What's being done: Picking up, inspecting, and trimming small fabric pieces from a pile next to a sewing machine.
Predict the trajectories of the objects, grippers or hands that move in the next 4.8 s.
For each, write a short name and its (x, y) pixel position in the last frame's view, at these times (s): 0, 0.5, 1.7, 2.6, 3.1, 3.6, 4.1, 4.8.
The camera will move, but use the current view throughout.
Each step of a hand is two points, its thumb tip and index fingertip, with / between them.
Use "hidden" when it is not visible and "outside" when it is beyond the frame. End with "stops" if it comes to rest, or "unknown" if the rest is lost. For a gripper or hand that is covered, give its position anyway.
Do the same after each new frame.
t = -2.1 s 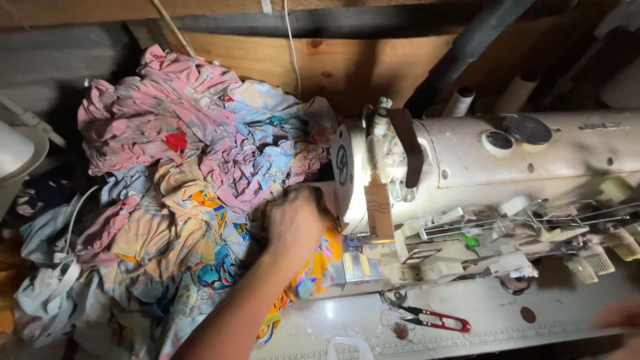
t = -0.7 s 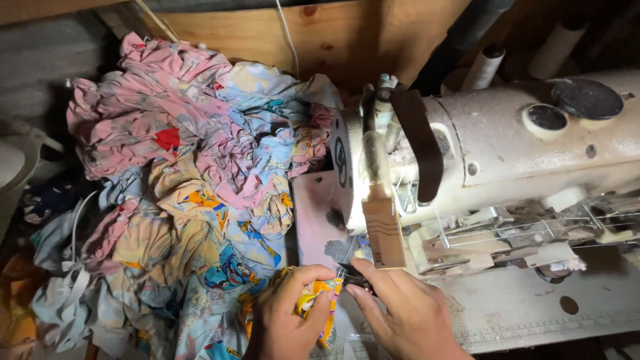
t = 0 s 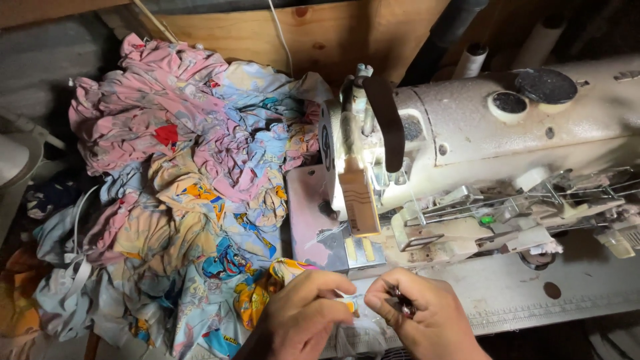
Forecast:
yellow-orange printed fabric piece: (268, 293) (271, 301) (318, 310) (326, 315) (323, 315) (324, 309) stops
red thread snips: (402, 301) (386, 307) (383, 308) (365, 316) (367, 310) (352, 337) (372, 320) (365, 318)
left hand: (331, 311)/(351, 318) (326, 315)/(357, 293) (309, 287)/(312, 270) (319, 297)/(318, 285) (314, 294)/(310, 280) (315, 294)/(322, 289) (305, 288)/(311, 286) (310, 294)/(318, 289)
right hand: (368, 304)/(378, 313) (367, 318)/(366, 308) (364, 311)/(359, 293) (344, 322)/(347, 319) (345, 321)/(343, 306) (333, 354)/(323, 316) (349, 334)/(352, 314) (341, 326)/(341, 318)

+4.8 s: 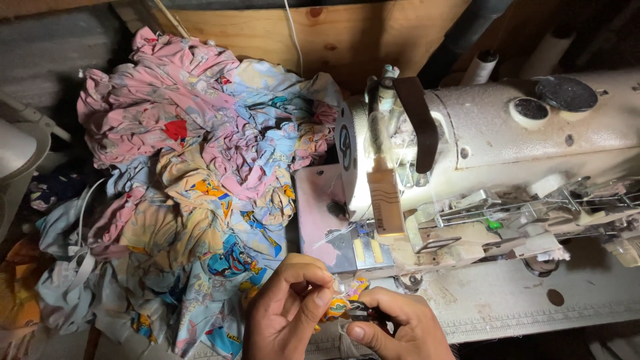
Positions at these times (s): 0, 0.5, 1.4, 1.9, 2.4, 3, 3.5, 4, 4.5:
yellow-orange printed fabric piece: (338, 303) (293, 314) outside outside outside (288, 352) (341, 286) (332, 280) (331, 285)
red thread snips: (372, 316) (431, 299) (464, 292) stops
left hand: (323, 289)/(330, 285) (382, 341)/(377, 332) outside outside outside (291, 294)/(283, 295) (334, 216)/(338, 211) (345, 198)/(350, 185) (342, 191)/(346, 168)
right hand: (349, 324)/(348, 315) (423, 315)/(424, 282) outside outside outside outside (384, 317)/(393, 329) (372, 324)/(371, 318) (376, 321)/(374, 317)

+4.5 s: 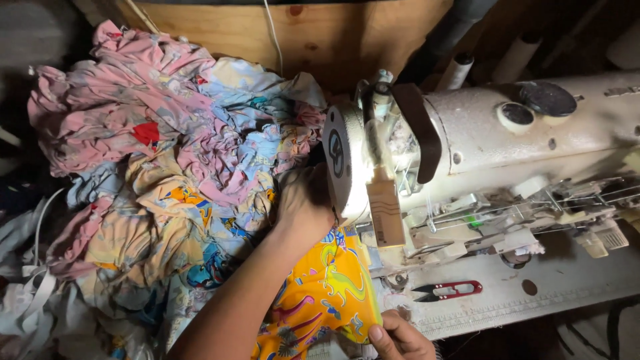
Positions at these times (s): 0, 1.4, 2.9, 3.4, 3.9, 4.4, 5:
yellow-orange printed fabric piece: (322, 295) (309, 295) (312, 294) (299, 297) (298, 288) (293, 286) (290, 280)
left hand: (330, 197)/(334, 174) (214, 322)/(229, 285) (262, 329)/(268, 319) (246, 301)/(245, 290) (234, 290)/(229, 281) (194, 313)/(205, 293) (202, 305)/(207, 296)
right hand: (368, 328)/(365, 324) (368, 340)/(363, 327) (361, 292)/(359, 303) (362, 312)/(359, 314) (361, 301)/(356, 301) (356, 290)/(358, 300) (354, 289)/(357, 300)

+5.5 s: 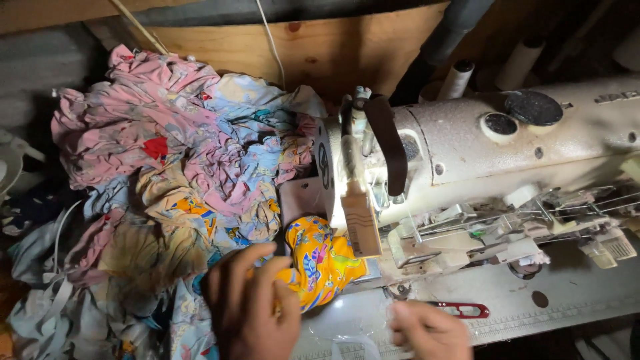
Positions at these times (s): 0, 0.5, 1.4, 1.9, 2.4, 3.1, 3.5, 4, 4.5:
yellow-orange printed fabric piece: (315, 262) (339, 262) (281, 277) (288, 280) (288, 293) (291, 316) (312, 326) (331, 322) (327, 322)
red thread snips: (455, 310) (455, 310) (438, 309) (407, 290) (341, 270) (374, 309) (375, 333) (368, 318) (350, 311)
left hand: (264, 279)/(282, 263) (323, 241)/(320, 237) (267, 264)/(265, 259) (299, 259)/(294, 269) (298, 278)/(293, 287) (332, 327)/(334, 316) (338, 311)/(337, 319) (319, 299)/(323, 305) (319, 305)/(321, 310)
right hand: (400, 305)/(391, 317) (639, 351)/(622, 341) (442, 322)/(434, 301) (396, 297)/(396, 266) (342, 275)/(345, 261) (342, 308)/(355, 316) (342, 331)/(349, 320) (356, 326)/(354, 290) (340, 316)/(343, 299)

